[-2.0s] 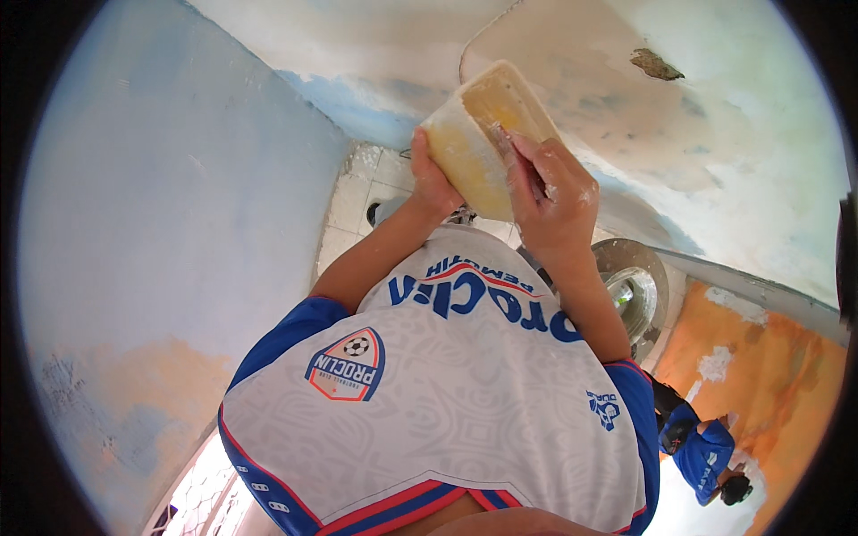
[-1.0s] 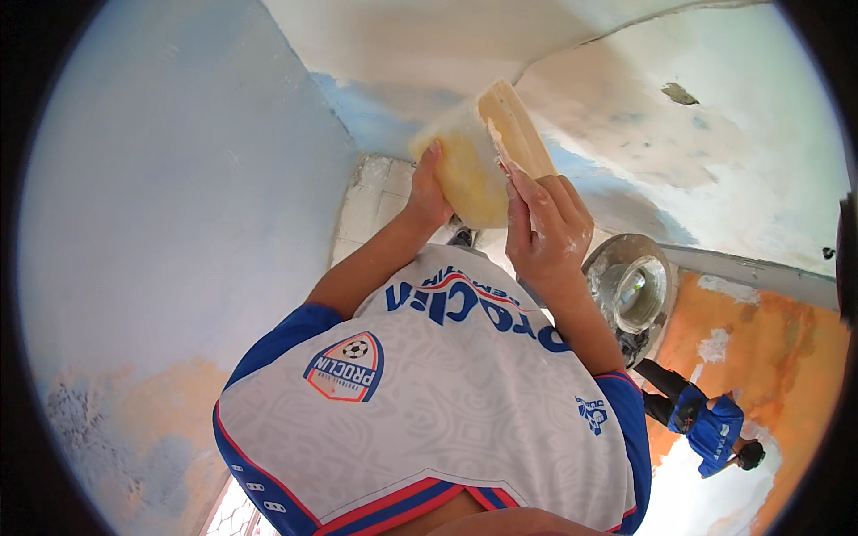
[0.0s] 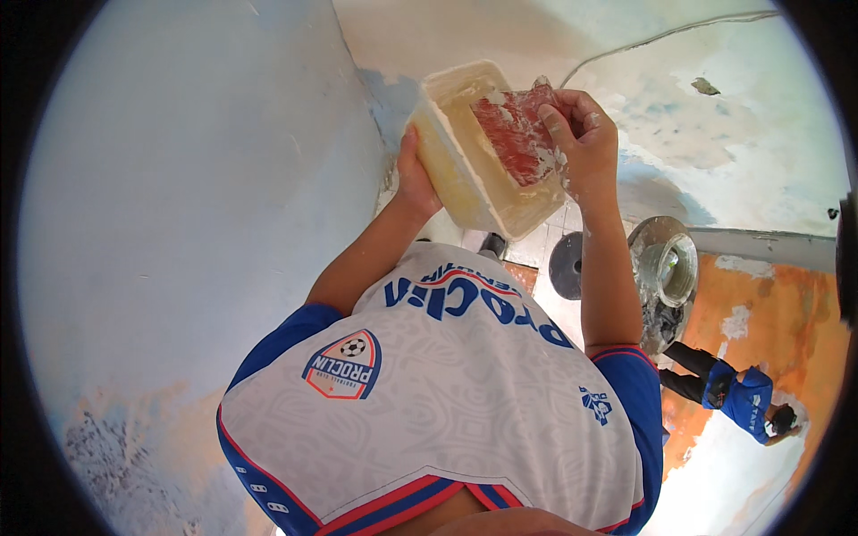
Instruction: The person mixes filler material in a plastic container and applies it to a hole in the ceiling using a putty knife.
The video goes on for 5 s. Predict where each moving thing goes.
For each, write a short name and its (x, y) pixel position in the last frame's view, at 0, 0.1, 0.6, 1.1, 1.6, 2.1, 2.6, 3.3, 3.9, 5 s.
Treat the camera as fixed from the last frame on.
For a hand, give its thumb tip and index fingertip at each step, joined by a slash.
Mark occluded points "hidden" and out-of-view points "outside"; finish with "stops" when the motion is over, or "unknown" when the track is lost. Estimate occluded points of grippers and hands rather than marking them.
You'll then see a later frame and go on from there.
translucent plastic filler container: (483, 151) (478, 149) (479, 154) (479, 159) (483, 149) (464, 140) (449, 148) (450, 136) (464, 165) (490, 145)
red putty knife: (517, 133) (516, 136) (550, 140) (585, 147) (560, 143) (538, 159) (531, 170) (528, 195) (516, 157) (559, 151)
right hand: (543, 109)/(543, 101) (543, 110)/(543, 103) (588, 120)/(590, 111) (622, 138)/(625, 126) (599, 175)/(615, 165) (568, 210)/(571, 190) (546, 211)/(569, 174) (545, 225)/(548, 211) (526, 198)/(532, 175) (587, 176)/(592, 162)

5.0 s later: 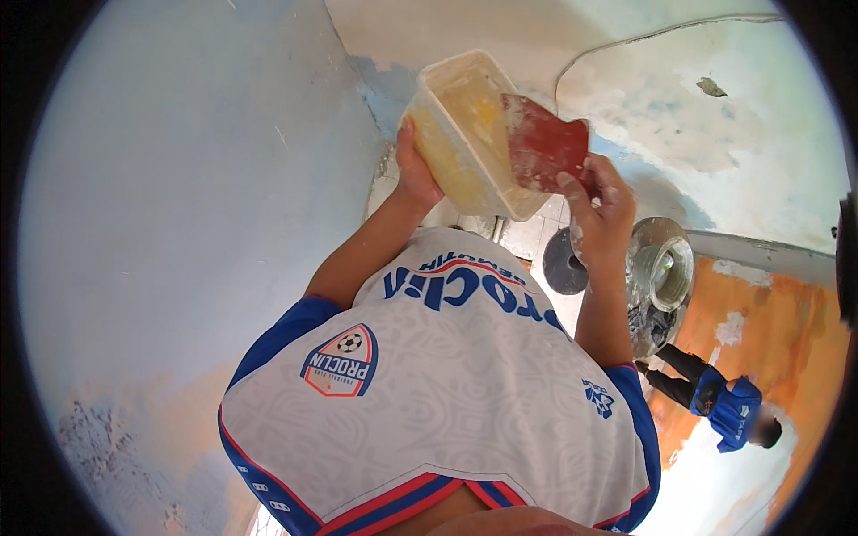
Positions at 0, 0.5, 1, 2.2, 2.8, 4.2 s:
translucent plastic filler container: (472, 135) (531, 128) (554, 125) (581, 141) (583, 159) (579, 130)
red putty knife: (543, 145) (635, 144) (672, 135) (689, 113) (657, 110) (659, 78)
left hand: (402, 116)/(454, 97) (451, 106)/(496, 86) (480, 114)/(511, 89) (512, 129)/(542, 103) (519, 130)/(551, 108) (517, 110)/(546, 92)
right hand: (573, 173)/(579, 157) (659, 172)/(666, 157) (673, 173)/(680, 164) (683, 152)/(694, 142) (665, 148)/(670, 140) (662, 106)/(674, 124)

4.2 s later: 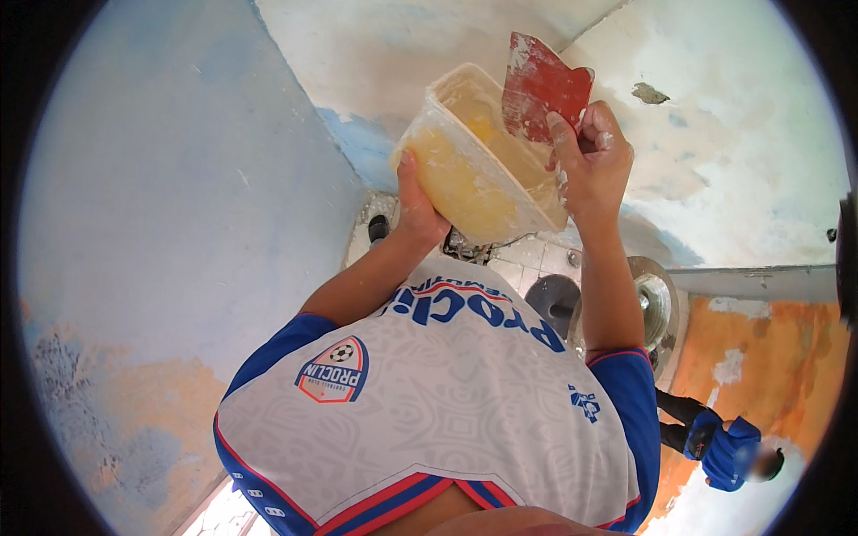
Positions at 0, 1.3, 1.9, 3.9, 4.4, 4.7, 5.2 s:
translucent plastic filler container: (476, 161) (470, 169) (462, 161) (319, 248) (328, 258) (321, 254) (323, 251)
red putty knife: (543, 88) (502, 158) (496, 162) (274, 291) (293, 297) (279, 339) (258, 319)
left hand: (401, 149)/(447, 129) (395, 145)/(446, 137) (379, 142)/(437, 125) (270, 227)/(313, 206) (261, 243)/(304, 207) (257, 243)/(299, 210) (256, 244)/(297, 210)
right hand: (553, 118)/(569, 135) (535, 173)/(543, 166) (533, 174)/(538, 161) (297, 312)/(284, 281) (316, 325)/(306, 286) (310, 355)/(295, 323) (291, 340)/(274, 310)

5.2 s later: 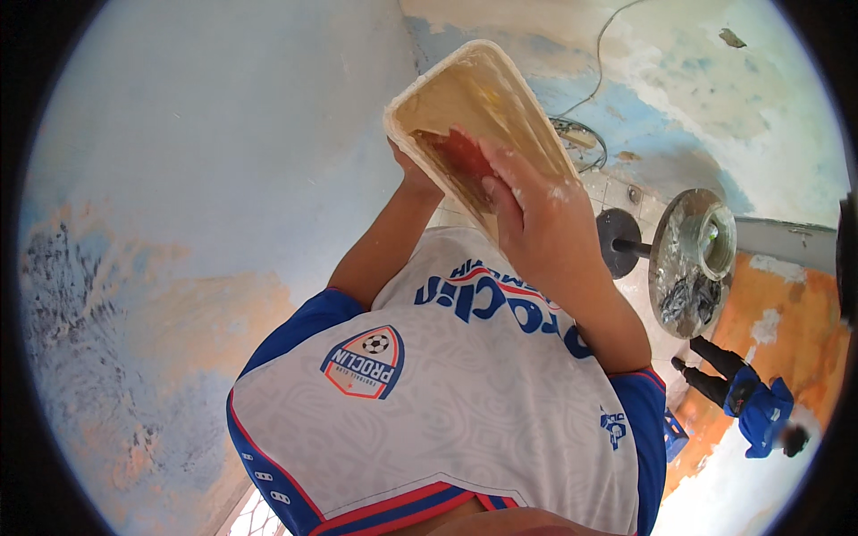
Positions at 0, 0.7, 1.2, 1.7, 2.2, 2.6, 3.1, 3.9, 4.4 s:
translucent plastic filler container: (475, 129) (458, 133) (467, 132) (483, 133) (489, 149) (464, 145) (458, 138) (480, 119) (502, 104)
red putty knife: (460, 161) (478, 132) (462, 136) (504, 168) (522, 131) (501, 143) (473, 136) (469, 121) (528, 84)
left hand: (390, 120)/(442, 87) (421, 107)/(470, 93) (408, 108)/(473, 92) (407, 103)/(471, 82) (419, 107)/(478, 92) (381, 115)/(444, 80) (377, 126)/(438, 90) (396, 107)/(446, 87) (419, 92)/(469, 68)
right hand: (506, 185)/(494, 143) (502, 173)/(492, 131) (496, 175)/(486, 138) (574, 176)/(554, 152) (570, 150)/(539, 137) (533, 172)/(513, 152) (501, 156)/(491, 113) (499, 127)/(482, 91) (558, 101)/(538, 65)

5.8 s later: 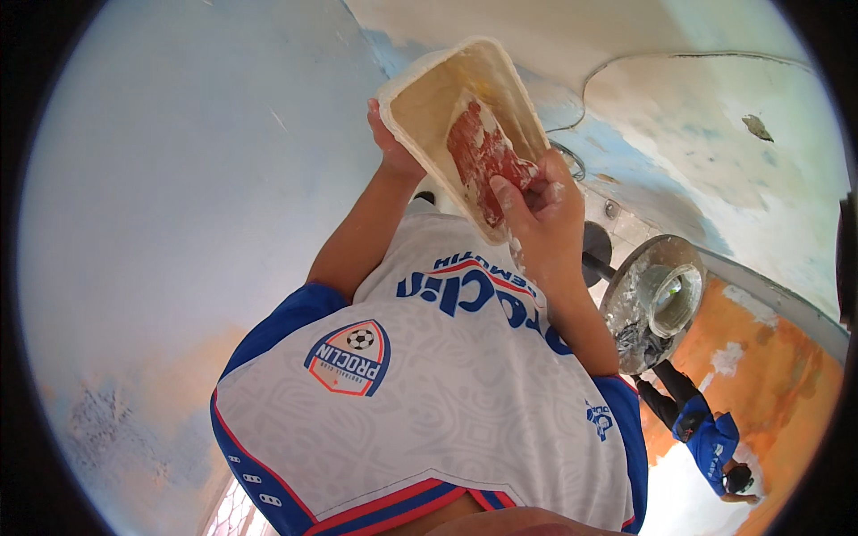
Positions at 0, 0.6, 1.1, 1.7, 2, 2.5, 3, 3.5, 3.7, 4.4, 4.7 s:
translucent plastic filler container: (463, 129) (439, 121) (436, 114) (434, 87) (444, 88) (562, 142) (648, 175) (661, 158) (665, 145) (652, 144) (636, 144)
red putty knife: (485, 157) (467, 96) (471, 91) (481, 96) (519, 115) (655, 216) (739, 260) (745, 214) (744, 201) (781, 130) (805, 153)
left hand: (373, 98)/(435, 76) (359, 75)/(422, 66) (362, 72)/(422, 66) (350, 58)/(417, 46) (356, 58)/(425, 47) (484, 84)/(547, 91) (601, 140)/(642, 142) (620, 128)/(655, 127) (627, 111)/(663, 114) (603, 94)/(639, 106) (587, 98)/(622, 105)
right hand: (499, 181)/(515, 177) (496, 119)/(519, 119) (497, 112)/(522, 89) (486, 143)/(508, 102) (531, 157)/(559, 125) (669, 257)/(687, 238) (738, 279)/(750, 278) (749, 239)/(758, 235) (749, 223)/(759, 220) (807, 157)/(799, 154) (813, 175)/(804, 171)

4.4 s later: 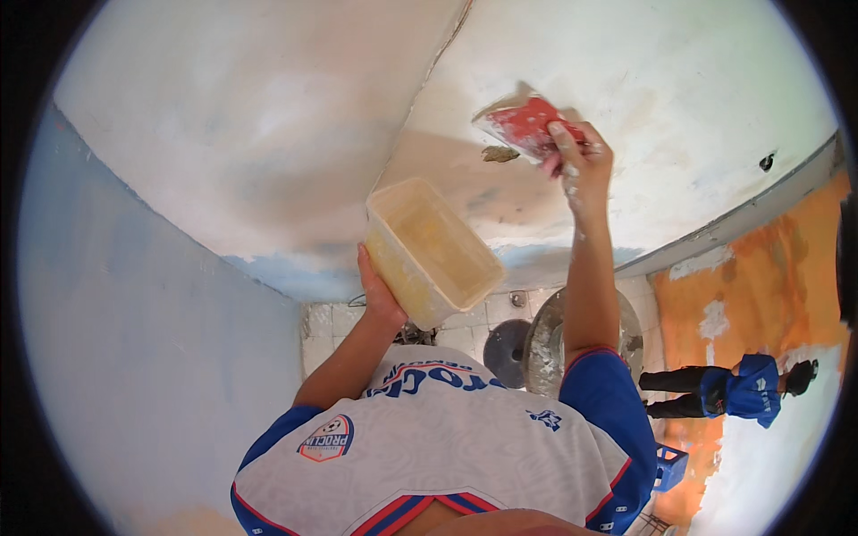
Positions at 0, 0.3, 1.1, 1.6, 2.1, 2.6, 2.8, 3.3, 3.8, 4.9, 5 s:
translucent plastic filler container: (429, 252) (420, 261) (401, 262) (392, 268) (397, 271) (395, 274) (395, 273) (389, 272) hidden (390, 276) (390, 273)
red putty knife: (526, 127) (570, 116) (547, 118) (624, 112) (560, 127) (622, 110) (582, 115) (630, 120) (610, 117) (592, 117) (610, 115)
left hand: (357, 246)/(403, 227) (350, 256)/(392, 236) (336, 268)/(367, 243) (328, 271)/(362, 247) (329, 271)/(364, 249) (329, 275)/(361, 253) stops
right hand: (570, 119)/(566, 124) (593, 125)/(586, 134) (583, 129)/(574, 137) (631, 133)/(618, 136) (601, 131)/(588, 139) (643, 128)/(628, 133) (623, 123)/(610, 131) (641, 134)/(626, 140) (636, 128)/(623, 138) (623, 124)/(614, 135) (632, 124)/(622, 134)

